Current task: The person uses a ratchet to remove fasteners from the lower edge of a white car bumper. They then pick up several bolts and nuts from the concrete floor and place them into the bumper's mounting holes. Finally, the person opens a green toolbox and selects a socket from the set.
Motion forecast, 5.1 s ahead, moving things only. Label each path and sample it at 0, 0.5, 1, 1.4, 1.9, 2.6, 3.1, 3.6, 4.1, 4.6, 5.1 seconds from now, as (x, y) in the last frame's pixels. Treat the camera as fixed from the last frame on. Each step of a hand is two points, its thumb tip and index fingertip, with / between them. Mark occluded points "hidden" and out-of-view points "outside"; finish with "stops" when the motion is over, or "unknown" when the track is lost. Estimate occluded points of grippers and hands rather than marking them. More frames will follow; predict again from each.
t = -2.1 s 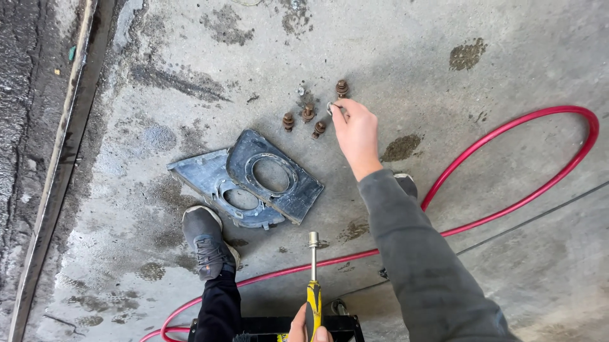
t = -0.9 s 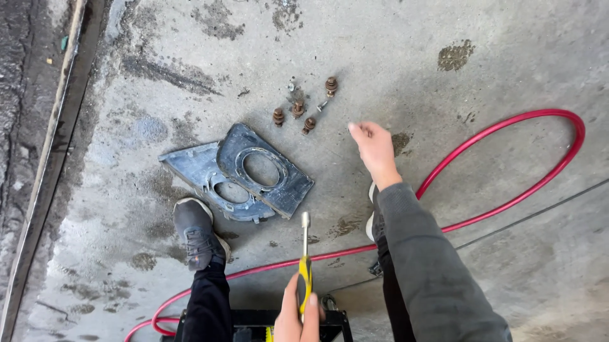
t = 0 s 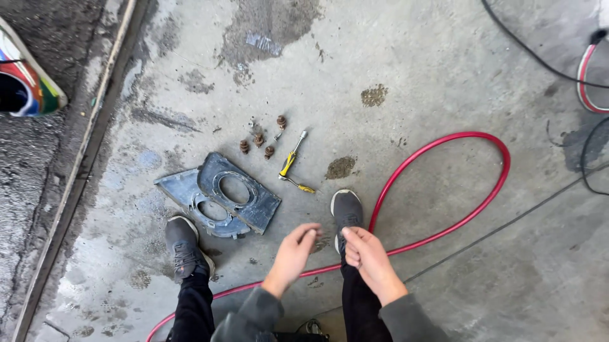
handful of small bolts: hidden (322, 341) outside hidden hidden outside outside outside hidden hidden hidden
left hand: (312, 233)/(319, 225) (293, 327)/(296, 315) outside unknown
right hand: (344, 231)/(346, 238) (319, 310)/(307, 322) outside unknown

